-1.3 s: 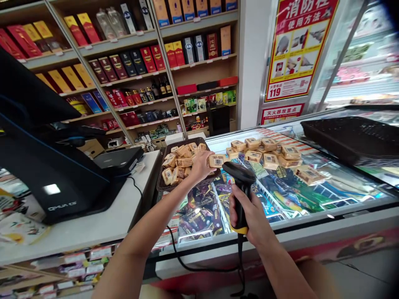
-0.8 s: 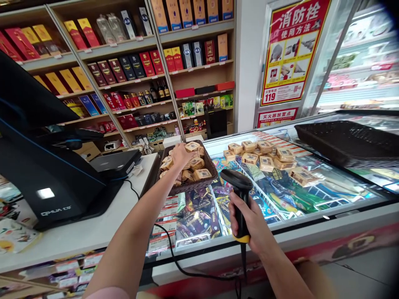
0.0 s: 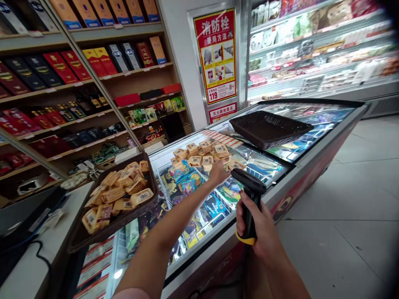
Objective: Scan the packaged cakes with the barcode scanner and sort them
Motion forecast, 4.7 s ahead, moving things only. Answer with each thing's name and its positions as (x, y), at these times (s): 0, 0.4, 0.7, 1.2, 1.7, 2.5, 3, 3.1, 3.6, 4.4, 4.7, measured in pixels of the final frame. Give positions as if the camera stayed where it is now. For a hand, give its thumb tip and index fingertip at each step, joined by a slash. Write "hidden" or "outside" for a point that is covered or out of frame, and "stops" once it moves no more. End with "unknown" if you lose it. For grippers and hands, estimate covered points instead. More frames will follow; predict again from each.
black and yellow barcode scanner: (249, 199) (249, 203) (208, 217) (158, 247) (168, 238) (241, 197) (194, 222) (180, 233) (168, 248) (202, 214) (212, 204)
wrapped golden cake: (230, 165) (219, 168) (179, 177) (144, 195) (112, 210) hidden hidden hidden hidden hidden hidden
wrapped golden cake: hidden hidden (206, 168) (206, 168) (206, 168) (207, 162) (170, 187) (161, 193) (152, 203) hidden hidden
left hand: (231, 171)/(227, 162) (224, 175)/(215, 159) (185, 181)/(177, 166) (156, 199)/(142, 183) (137, 211)/(125, 193) (213, 168)/(199, 159) (170, 198)/(163, 177) (161, 205)/(154, 183) (154, 212)/(147, 191) (164, 168)/(156, 165) (185, 161)/(177, 150)
right hand: (242, 193)/(240, 198) (240, 197)/(240, 203) (201, 208)/(202, 216) (149, 242)/(157, 257) (156, 235)/(164, 240) (234, 191)/(234, 196) (181, 223)/(189, 222) (166, 236)/(176, 233) (152, 253)/(165, 250) (192, 213)/(197, 215) (202, 200)/(205, 203)

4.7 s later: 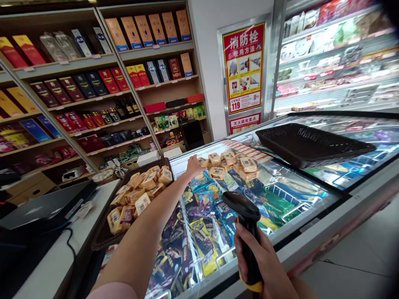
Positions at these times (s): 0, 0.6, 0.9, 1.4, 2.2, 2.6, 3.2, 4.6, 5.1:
black and yellow barcode scanner: (246, 228) (220, 227) (183, 247) (160, 255) (189, 232) (243, 229) (220, 250) (181, 249) (210, 230)
wrapped golden cake: (202, 162) (189, 171) (167, 193) (120, 176) hidden hidden hidden hidden hidden
wrapped golden cake: hidden hidden (194, 175) (194, 175) (194, 175) (196, 173) (191, 180) (128, 171) hidden
left hand: (207, 169)/(199, 157) (187, 180)/(190, 161) (167, 198)/(168, 178) (131, 184)/(115, 171) (160, 160)/(159, 158) (200, 168)/(192, 166) (201, 191)/(197, 174) (132, 173)/(127, 171) (165, 161)/(165, 161)
right hand: (236, 221)/(235, 224) (213, 217)/(211, 242) (176, 235)/(173, 271) (150, 247)/(153, 278) (179, 229)/(183, 248) (231, 225)/(232, 246) (208, 245)/(211, 268) (161, 262)/(174, 270) (200, 231)/(205, 244)

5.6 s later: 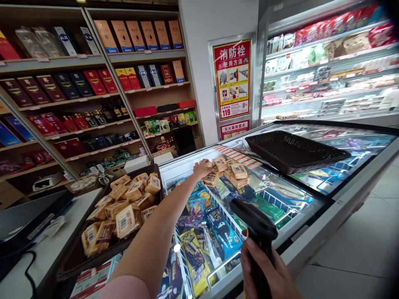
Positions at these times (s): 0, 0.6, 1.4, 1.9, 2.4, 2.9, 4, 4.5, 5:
black and yellow barcode scanner: (257, 238) (232, 255) (189, 272) (216, 243) (245, 245) (208, 293) hidden hidden (244, 237)
wrapped golden cake: (208, 165) (188, 182) (130, 174) hidden hidden hidden hidden hidden hidden
wrapped golden cake: (211, 179) (211, 179) (211, 179) (211, 179) (209, 183) (177, 202) (141, 167) hidden hidden
left hand: (215, 169)/(209, 161) (183, 197)/(193, 173) (138, 179)/(126, 172) unknown
right hand: (247, 238)/(243, 248) (217, 257)/(224, 273) (170, 288)/(179, 296) (204, 251)/(207, 259) (233, 249)/(234, 259) outside/(196, 285) unknown

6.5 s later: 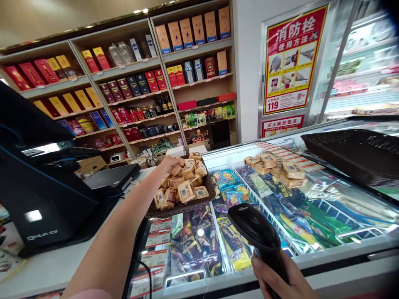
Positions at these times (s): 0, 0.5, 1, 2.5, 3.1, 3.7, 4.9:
black and yellow barcode scanner: hidden hidden (335, 228) (255, 255) (357, 241) (345, 206) (253, 201)
wrapped golden cake: (251, 161) (255, 158) (264, 156) (154, 199) (178, 193) (178, 193) hidden
wrapped golden cake: (293, 170) (293, 170) (293, 170) (293, 170) (293, 170) (271, 166) hidden

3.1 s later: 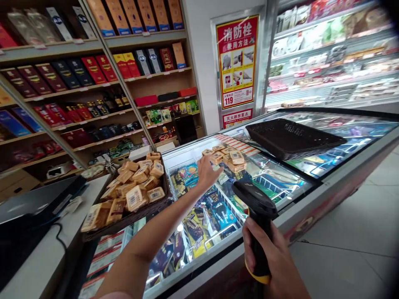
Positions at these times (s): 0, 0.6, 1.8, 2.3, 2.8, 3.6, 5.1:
black and yellow barcode scanner: (258, 216) (252, 190) (186, 202) (222, 177) (261, 163) (207, 182) (168, 190)
wrapped golden cake: (236, 157) (219, 160) hidden (103, 195) stops
wrapped golden cake: hidden hidden hidden hidden (234, 163) (188, 173) (103, 181)
right hand: (245, 218)/(247, 225) (242, 189)/(246, 194) (173, 205)/(188, 208) (214, 175)/(221, 180) (251, 159)/(257, 165) (196, 182)/(207, 187) (156, 192)/(169, 196)

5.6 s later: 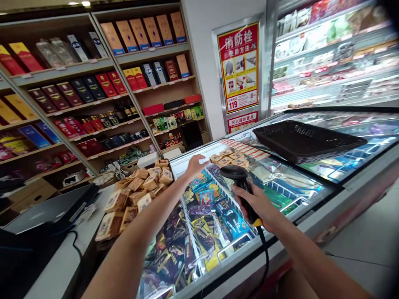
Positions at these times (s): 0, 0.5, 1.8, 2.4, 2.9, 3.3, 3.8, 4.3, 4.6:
black and yellow barcode scanner: (241, 187) (262, 186) (172, 236) (179, 229) (220, 202) (258, 192) (246, 201) (204, 225) (199, 230)
wrapped golden cake: (225, 162) (223, 163) (163, 201) (138, 185) hidden hidden hidden hidden hidden
wrapped golden cake: hidden hidden hidden (238, 168) (238, 168) (240, 163) (218, 176) (179, 194) (166, 198)
left hand: (208, 162)/(205, 159) (227, 171)/(221, 163) (164, 213)/(161, 196) (142, 193)/(133, 183) (189, 178)/(188, 167) (241, 169)/(233, 159) (220, 185)/(214, 173) (184, 202)/(180, 187) (176, 201)/(167, 192)
right hand: (231, 187)/(238, 192) (251, 185)/(258, 191) (154, 242)/(174, 243) (165, 236)/(181, 239) (209, 203)/(216, 207) (249, 191)/(254, 198) (235, 201)/(243, 206) (190, 228)/(204, 232) (182, 236)/(198, 237)

